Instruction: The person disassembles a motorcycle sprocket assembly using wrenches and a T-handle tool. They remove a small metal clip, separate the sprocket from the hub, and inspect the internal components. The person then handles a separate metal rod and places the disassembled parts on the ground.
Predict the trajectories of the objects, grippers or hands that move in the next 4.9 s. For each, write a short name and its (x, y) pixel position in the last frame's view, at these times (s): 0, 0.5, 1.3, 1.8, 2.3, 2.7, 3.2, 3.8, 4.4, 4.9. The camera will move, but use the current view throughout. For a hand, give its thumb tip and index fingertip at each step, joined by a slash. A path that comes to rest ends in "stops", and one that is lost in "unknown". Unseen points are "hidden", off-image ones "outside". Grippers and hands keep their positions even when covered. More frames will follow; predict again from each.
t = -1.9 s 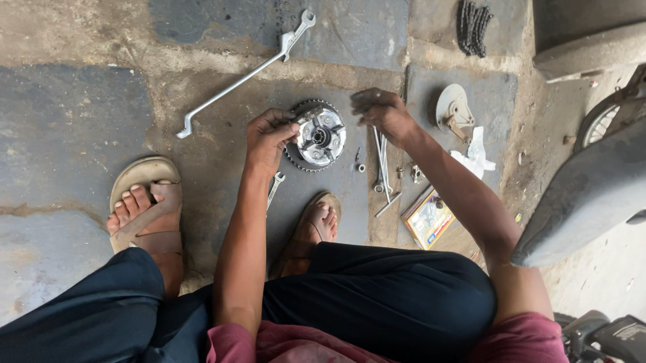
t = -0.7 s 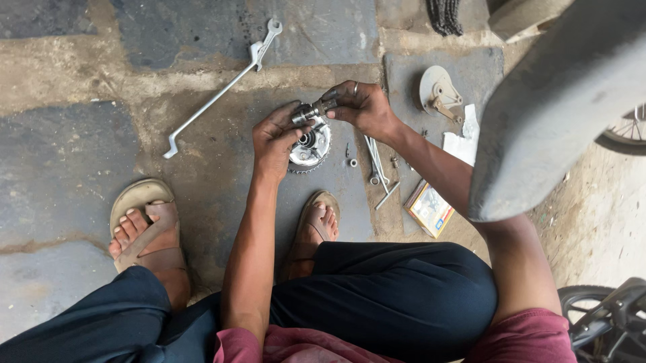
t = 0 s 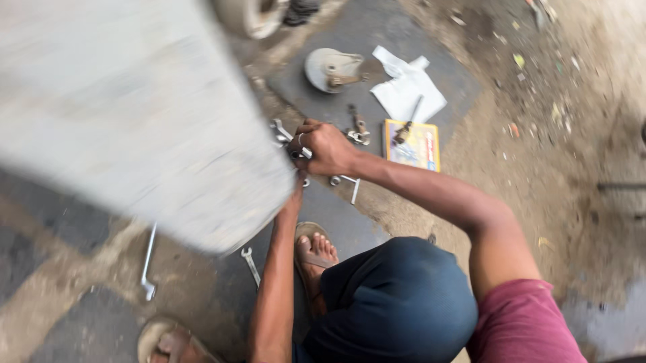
short steel sleeve spacer: (291, 173) (333, 164) (334, 102) (329, 76) (336, 81) (363, 133) (349, 164) hidden hidden hidden
long metal axle rod: (410, 119) (408, 121) (372, 141) (332, 141) (332, 145) (345, 144) (333, 142) (299, 183) (291, 185) (308, 190)
steel axle nut: (306, 183) (306, 183) (306, 183) (306, 183) (306, 183) (306, 183) (306, 183) (306, 183) (308, 180) (325, 171)
left hand: (296, 166)/(283, 149) (339, 165)/(335, 161) (331, 100)/(332, 96) (324, 65)/(325, 69) (338, 76)/(337, 74) (369, 133)/(369, 124) (371, 113)/(362, 100) (317, 171)/(309, 167) (305, 175)/(294, 172) (314, 184)/(308, 178)
right hand: (301, 164)/(290, 148) (399, 136)/(407, 136) (376, 175)/(376, 168) (357, 198)/(358, 190) (359, 200)/(359, 192) (367, 193)/(360, 184) (358, 186)/(354, 175) (306, 203)/(304, 192) (303, 186)/(303, 177) (324, 184)/(325, 166)

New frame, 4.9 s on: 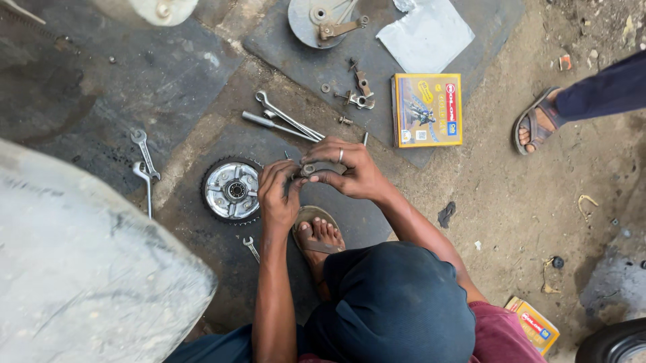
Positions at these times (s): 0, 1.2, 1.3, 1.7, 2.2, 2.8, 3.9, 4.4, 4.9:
short steel sleeve spacer: hidden hidden hidden hidden hidden hidden (319, 167) (322, 149) (375, 139)
long metal axle rod: (303, 174) (304, 176) (305, 173) (313, 174) (307, 174) (304, 174) (337, 159) (345, 142) (357, 133)
steel axle nut: (309, 169) hidden hidden hidden hidden hidden (366, 141) (413, 119) (433, 137)
left hand: (304, 176)/(296, 169) (301, 175)/(302, 164) (307, 171)/(304, 164) (306, 174)/(304, 167) (295, 178)/(299, 166) (297, 176)/(299, 167) (281, 177)/(274, 166) (281, 164)/(274, 155) (294, 110)/(292, 89)
right hand: (313, 179)/(310, 159) (312, 180)/(319, 169) (312, 183)/(310, 170) (323, 183)/(318, 169) (308, 181)/(312, 166) (307, 190)/(307, 169) (372, 143)/(367, 131) (417, 115)/(418, 122) (423, 139)/(426, 166)

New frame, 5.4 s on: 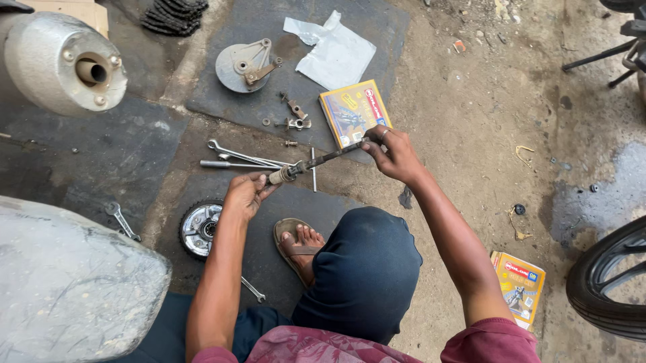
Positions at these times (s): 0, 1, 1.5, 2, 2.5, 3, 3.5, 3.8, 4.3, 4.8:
short steel sleeve spacer: (301, 167) (296, 166) (300, 163) (302, 166) (300, 163) (319, 104) (338, 40) (338, 40) (338, 40) hidden
long metal axle rod: (314, 163) (305, 163) (301, 161) (305, 163) (307, 156) (349, 43) (326, 49) stops
steel axle nut: (365, 142) hidden hidden hidden hidden hidden hidden (290, 69) hidden hidden
left hand: (262, 173)/(268, 172) (244, 174)/(242, 159) (243, 174)/(238, 160) (249, 175)/(243, 161) (263, 180)/(256, 169) (243, 199)/(236, 188) (131, 239)/(155, 184) (148, 226)/(164, 205) outside outside
right hand: (364, 144)/(367, 140) (359, 151)/(354, 147) (358, 146)/(352, 144) (355, 145)/(351, 150) (349, 121)/(350, 126) (339, 59)/(343, 54) (202, 128)/(221, 131) (191, 142)/(205, 131) (144, 110)/(168, 113) (135, 230)/(130, 167)

